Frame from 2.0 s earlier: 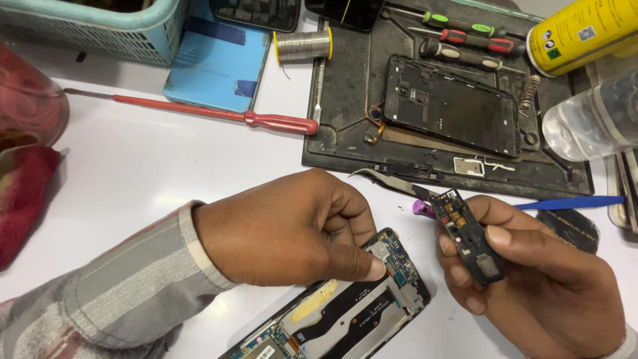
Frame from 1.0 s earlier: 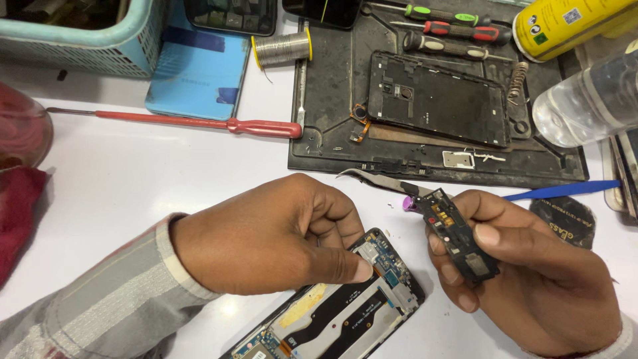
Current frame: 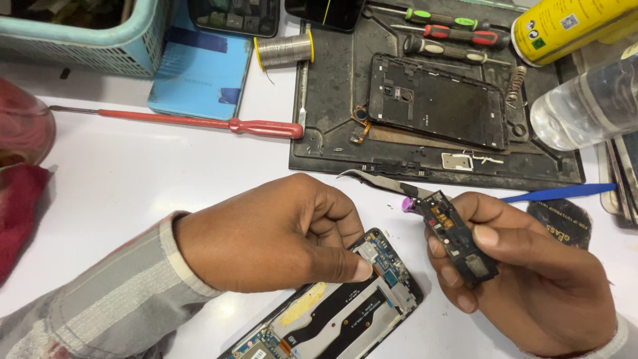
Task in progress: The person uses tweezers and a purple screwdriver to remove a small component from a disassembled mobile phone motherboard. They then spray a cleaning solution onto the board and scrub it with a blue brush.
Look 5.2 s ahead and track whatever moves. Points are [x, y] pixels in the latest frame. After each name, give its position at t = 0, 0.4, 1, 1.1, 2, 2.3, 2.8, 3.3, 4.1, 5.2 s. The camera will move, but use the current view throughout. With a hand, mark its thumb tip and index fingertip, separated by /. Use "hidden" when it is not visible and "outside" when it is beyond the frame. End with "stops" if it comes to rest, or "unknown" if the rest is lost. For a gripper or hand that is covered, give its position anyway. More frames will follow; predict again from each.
small black speaker module: [457, 237] [458, 238] [459, 239] [459, 239] [445, 252] [447, 246] stops
right hand: [491, 232]/[442, 232] [492, 232]/[442, 235] [491, 231]/[444, 232] [493, 232]/[444, 230] [474, 248]/[444, 241] [483, 241]/[443, 240] [479, 237]/[445, 236] [479, 235]/[444, 235] stops

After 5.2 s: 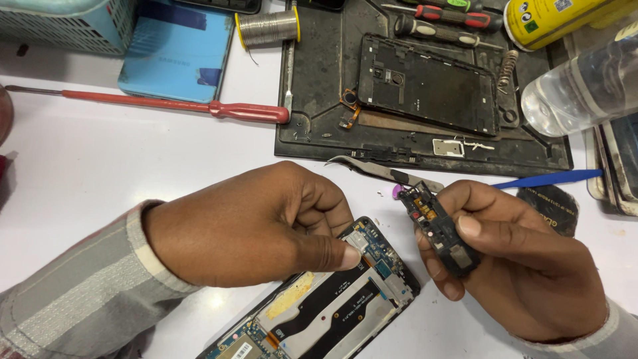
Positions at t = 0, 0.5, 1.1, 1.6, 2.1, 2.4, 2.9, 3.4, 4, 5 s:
opened phone with exposed circuit boards: [309, 310] [309, 310] [309, 310] [309, 310] [312, 313] [282, 326] [302, 325] [273, 340] [275, 321] [290, 317]
small black speaker module: [440, 229] [435, 231] [434, 226] [436, 221] [404, 228] [402, 245] [400, 247] [396, 249] [385, 257] [385, 257]
clear spray bottle: [594, 86] [594, 86] [594, 86] [594, 86] [594, 86] [594, 86] [594, 86] [594, 86] outside outside
left hand: [356, 261]/[338, 266] [356, 261]/[336, 269] [348, 263]/[328, 269] [351, 269]/[330, 266] [343, 277]/[334, 266] [318, 283]/[327, 274] [332, 239]/[326, 225] [294, 265]/[291, 258] [309, 264]/[279, 255] [285, 351]/[274, 259]
right hand: [475, 218]/[437, 219] [470, 224]/[433, 225] [469, 219]/[431, 220] [468, 215]/[435, 219] [428, 250]/[421, 225] [405, 263]/[407, 230] [426, 231]/[429, 221] [410, 264]/[407, 232] outside outside

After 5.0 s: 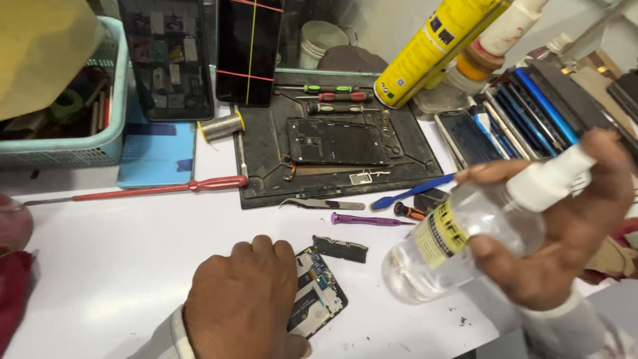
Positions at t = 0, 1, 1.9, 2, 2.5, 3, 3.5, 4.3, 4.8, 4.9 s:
opened phone with exposed circuit boards: [289, 309] [304, 290] [299, 289] [298, 290] [298, 301] [289, 323] [271, 317] [264, 320] stops
clear spray bottle: [471, 231] [431, 251] [412, 246] [413, 248] [411, 251] [481, 185] [440, 98] [442, 109] [442, 114] [442, 114]
blue cleaning brush: [413, 190] [413, 190] [413, 190] [413, 190] [413, 190] [413, 190] [413, 190] [413, 190] [398, 204] [397, 204]
left hand: [290, 351]/[266, 281] [331, 266]/[333, 255] [325, 263]/[326, 256] [326, 262]/[328, 255] [328, 282]/[340, 265] [316, 316]/[319, 284] [295, 300]/[289, 275] [271, 287]/[257, 282] [263, 273]/[246, 279] [263, 273]/[246, 279]
right hand: [477, 228]/[585, 145] [398, 286]/[399, 180] [386, 279]/[369, 195] [387, 282]/[368, 200] [382, 284]/[368, 205] [451, 183]/[503, 102] [451, 75]/[521, 25] unknown

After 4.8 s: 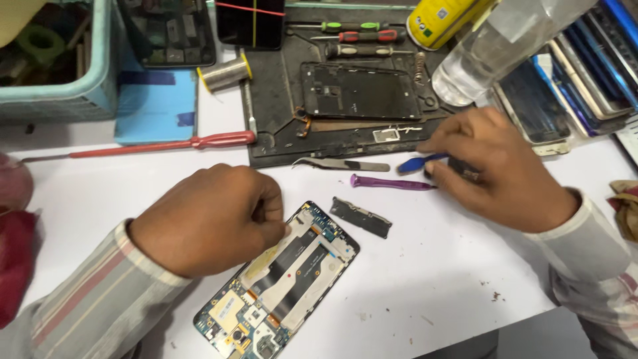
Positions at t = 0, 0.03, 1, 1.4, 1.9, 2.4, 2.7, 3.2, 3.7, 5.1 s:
blue cleaning brush: [439, 157] [436, 158] [395, 194] [321, 194] [391, 249] [348, 229] [379, 249] [343, 220] [392, 252] [381, 256]
left hand: [278, 233]/[260, 239] [278, 232]/[260, 239] [319, 214]/[298, 200] [322, 192]/[320, 186] [302, 247]/[313, 193] [293, 242]/[277, 213] [295, 249]/[271, 225] [301, 249]/[267, 236] [297, 248]/[266, 239] [297, 246]/[267, 241]
right hand: [439, 166]/[430, 148] [432, 172]/[424, 153] [391, 197]/[370, 162] [372, 213]/[360, 178] [448, 290]/[421, 260] [415, 277]/[382, 244] [441, 298]/[410, 266] [411, 273]/[379, 234] [440, 300]/[412, 267] [436, 304]/[406, 270]

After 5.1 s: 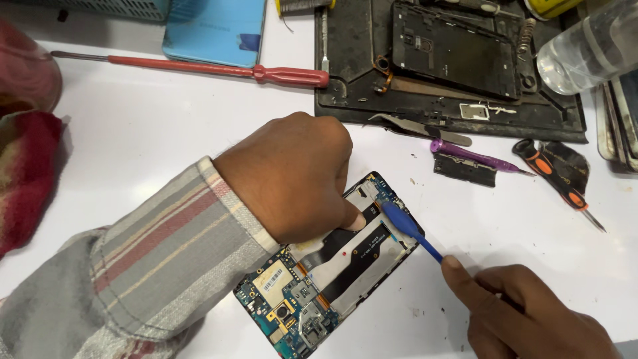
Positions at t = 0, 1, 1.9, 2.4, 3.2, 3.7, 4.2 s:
blue cleaning brush: [436, 255] [420, 240] [401, 205] [440, 252] [432, 258] [445, 233] [431, 236]
left hand: [352, 227]/[318, 215] [358, 217]/[325, 206] [353, 213]/[322, 207] stops
right hand: [470, 313]/[445, 271] [462, 303]/[434, 255] [447, 275]/[419, 221] [477, 311]/[450, 268] [472, 310]/[450, 272] [476, 299]/[455, 258] [472, 302]/[445, 251]

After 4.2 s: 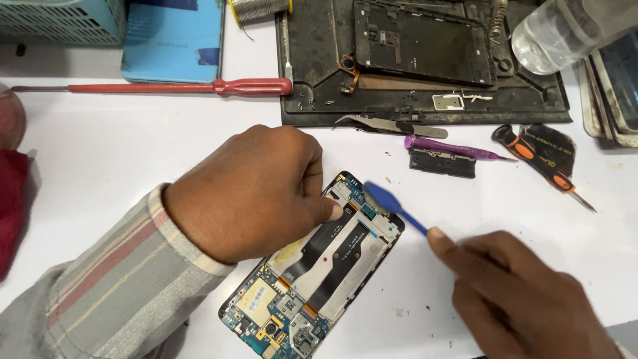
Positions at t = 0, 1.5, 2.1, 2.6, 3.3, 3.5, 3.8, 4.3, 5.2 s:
blue cleaning brush: [422, 229] [421, 236] [401, 218] [389, 208] [410, 225] [383, 206] [416, 241] [387, 221] [390, 208]
right hand: [466, 292]/[436, 244] [467, 294]/[440, 247] [457, 276]/[423, 226] [445, 266]/[406, 214] [463, 287]/[429, 234] [436, 270]/[402, 217] [462, 295]/[428, 248] [439, 283]/[408, 233] [441, 272]/[410, 219]

